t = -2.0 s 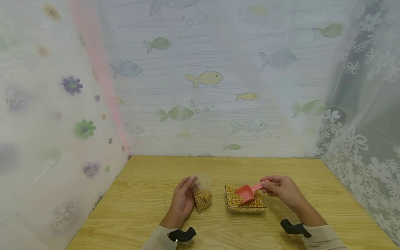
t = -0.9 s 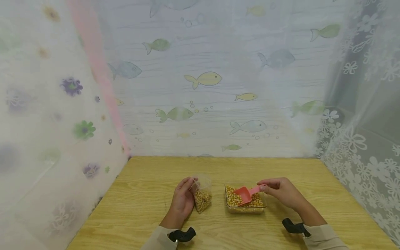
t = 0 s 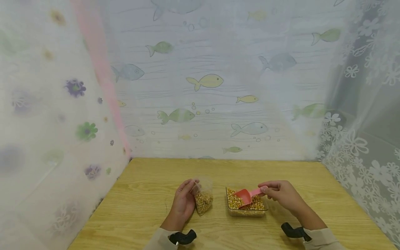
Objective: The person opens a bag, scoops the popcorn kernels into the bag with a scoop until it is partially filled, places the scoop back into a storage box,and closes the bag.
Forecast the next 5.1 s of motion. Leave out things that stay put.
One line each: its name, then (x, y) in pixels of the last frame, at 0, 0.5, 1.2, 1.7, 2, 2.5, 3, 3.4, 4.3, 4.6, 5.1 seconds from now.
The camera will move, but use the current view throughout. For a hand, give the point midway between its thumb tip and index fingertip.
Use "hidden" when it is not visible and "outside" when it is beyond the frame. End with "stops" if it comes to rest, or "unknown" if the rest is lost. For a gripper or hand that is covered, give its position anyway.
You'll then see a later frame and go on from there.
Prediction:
pink plastic scoop: (248, 196) (248, 195) (249, 191) (248, 188) (247, 182) (241, 173) (231, 170) (225, 171) (218, 176) stops
right hand: (258, 186) (260, 185) (262, 184) (263, 180) (263, 176) (259, 167) (250, 163) (243, 163) (232, 166) (231, 164) (227, 163)

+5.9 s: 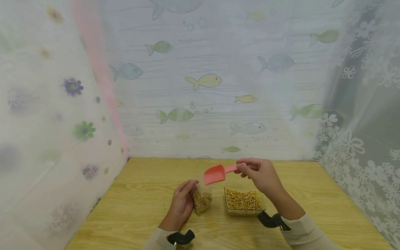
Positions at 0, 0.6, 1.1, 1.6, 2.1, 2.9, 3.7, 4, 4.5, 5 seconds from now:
pink plastic scoop: (219, 174) (234, 180) (241, 181) (249, 184) (255, 187) (251, 191) (248, 191) (247, 192) (244, 192) (243, 193)
right hand: (234, 164) (251, 173) (259, 175) (265, 176) (269, 176) (263, 180) (261, 182) (259, 183) (257, 185) (255, 187)

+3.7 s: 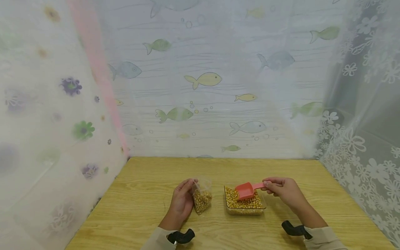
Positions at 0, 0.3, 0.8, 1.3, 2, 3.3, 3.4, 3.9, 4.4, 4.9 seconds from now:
pink plastic scoop: (248, 190) (247, 191) (245, 191) (243, 192) (244, 192) (245, 189) (245, 188) (245, 186) (242, 180) (231, 175)
right hand: (262, 180) (260, 182) (257, 183) (255, 186) (258, 183) (260, 183) (259, 183) (260, 180) (259, 173) (248, 167)

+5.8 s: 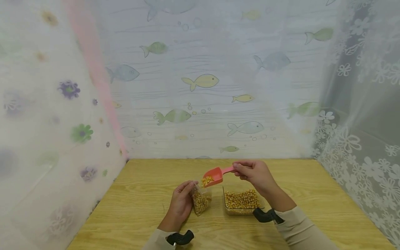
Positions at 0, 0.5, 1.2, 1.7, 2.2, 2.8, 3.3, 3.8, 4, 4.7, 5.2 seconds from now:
pink plastic scoop: (217, 175) (215, 175) (215, 175) (224, 176) (234, 181) (244, 186) (249, 189) (255, 189) (254, 191) (247, 194) (246, 194)
right hand: (232, 164) (226, 163) (226, 164) (242, 167) (252, 173) (259, 177) (262, 178) (265, 176) (264, 177) (258, 181) (258, 181)

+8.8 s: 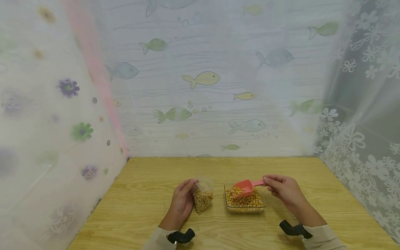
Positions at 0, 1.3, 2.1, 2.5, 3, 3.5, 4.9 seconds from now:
pink plastic scoop: (247, 187) (239, 173) (220, 172) (217, 174) (215, 173) (216, 172) (232, 179)
right hand: (261, 176) (256, 162) (236, 158) (230, 159) (224, 158) (228, 158) (251, 168)

